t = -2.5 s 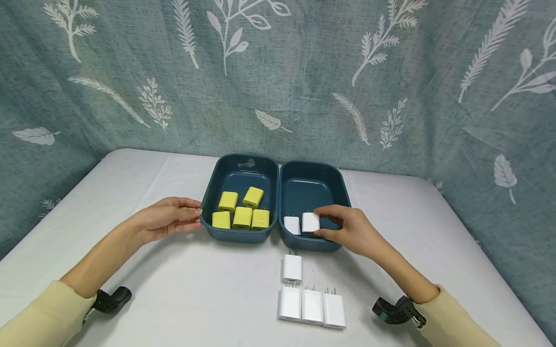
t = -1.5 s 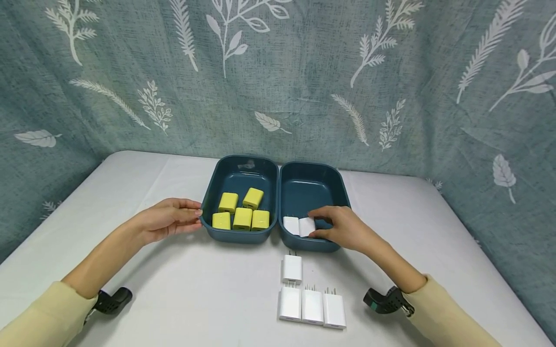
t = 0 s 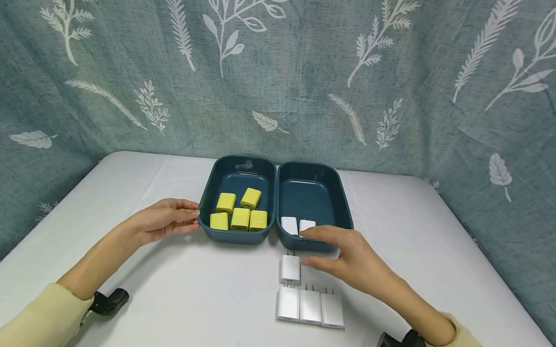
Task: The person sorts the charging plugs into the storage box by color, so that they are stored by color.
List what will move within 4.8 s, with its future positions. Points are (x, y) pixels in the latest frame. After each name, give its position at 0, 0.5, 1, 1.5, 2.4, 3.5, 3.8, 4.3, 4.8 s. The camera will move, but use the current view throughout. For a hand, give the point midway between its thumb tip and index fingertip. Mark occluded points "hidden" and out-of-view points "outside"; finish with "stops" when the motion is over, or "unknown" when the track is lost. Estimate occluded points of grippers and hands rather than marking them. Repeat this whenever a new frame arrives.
white charging plug: (291, 268) (291, 268) (291, 268) (291, 268) (291, 268) (297, 265) (302, 263) (312, 254) (325, 236)
right hand: (308, 246) (301, 259) (301, 266) (302, 268) (301, 266) (307, 263) (314, 261) (324, 254) (337, 238)

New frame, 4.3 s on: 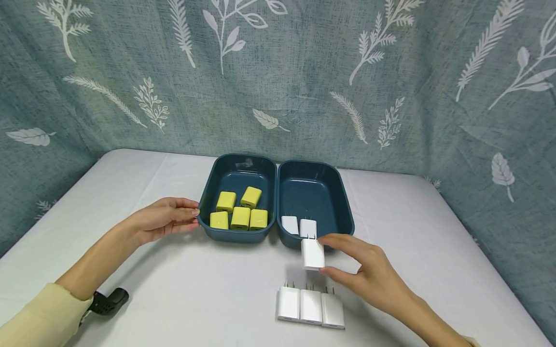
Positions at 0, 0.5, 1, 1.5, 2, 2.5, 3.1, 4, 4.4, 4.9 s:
white charging plug: (313, 254) (326, 236) (333, 226) (335, 222) (334, 221) (331, 220) (325, 223) (329, 230) stops
right hand: (325, 254) (338, 238) (343, 229) (346, 224) (345, 222) (341, 220) (335, 220) (340, 224) (335, 231) (321, 245)

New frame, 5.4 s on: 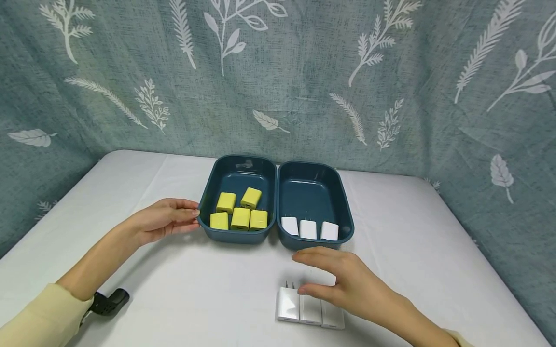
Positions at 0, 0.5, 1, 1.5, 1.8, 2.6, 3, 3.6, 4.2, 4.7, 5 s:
white charging plug: (288, 304) (288, 304) (288, 304) (288, 303) (288, 303) (286, 299) (290, 289) (299, 264) (308, 241) (311, 227) (311, 221)
right hand: (302, 272) (293, 298) (295, 301) (295, 301) (294, 301) (293, 295) (298, 286) (307, 264) (317, 242) (319, 227) (319, 221)

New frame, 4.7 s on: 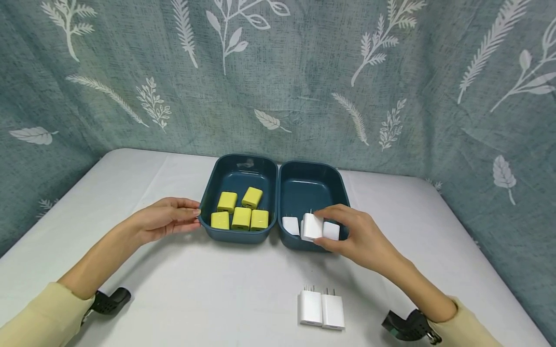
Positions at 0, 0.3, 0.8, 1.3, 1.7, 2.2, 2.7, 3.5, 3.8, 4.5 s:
white charging plug: (313, 227) (313, 221) (309, 211) (304, 205) (299, 201) (292, 203) stops
right hand: (321, 227) (320, 221) (317, 211) (311, 204) (306, 201) (299, 201) (298, 199) (305, 205) (313, 216) (333, 271)

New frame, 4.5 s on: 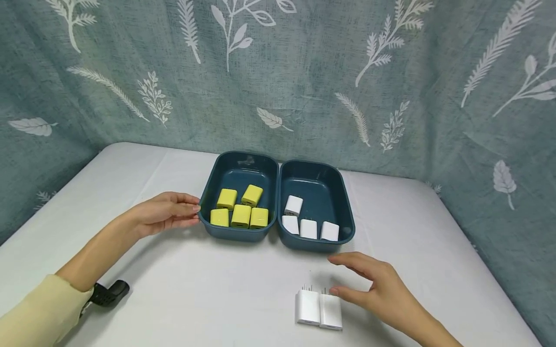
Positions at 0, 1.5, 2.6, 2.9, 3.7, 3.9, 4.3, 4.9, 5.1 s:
white charging plug: (330, 311) (332, 310) (339, 262) (335, 250) (336, 228) (337, 222) (331, 214) (318, 205) (316, 205)
right hand: (333, 271) (335, 308) (346, 262) (343, 251) (343, 228) (344, 223) (339, 215) (326, 204) (323, 203)

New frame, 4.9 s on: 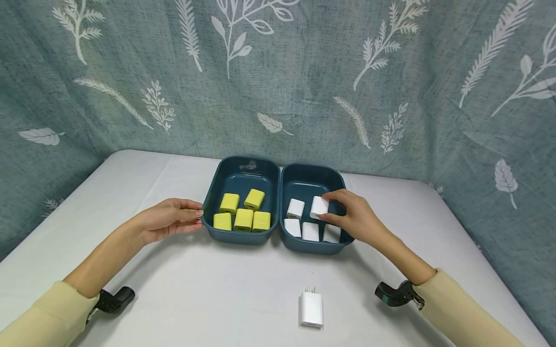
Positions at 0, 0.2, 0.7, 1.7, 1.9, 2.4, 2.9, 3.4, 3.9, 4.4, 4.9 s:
right hand: (326, 206) (323, 205) (319, 205) (316, 203) (317, 203) (317, 208) (319, 222) (320, 240) (323, 261) (311, 298) (314, 310)

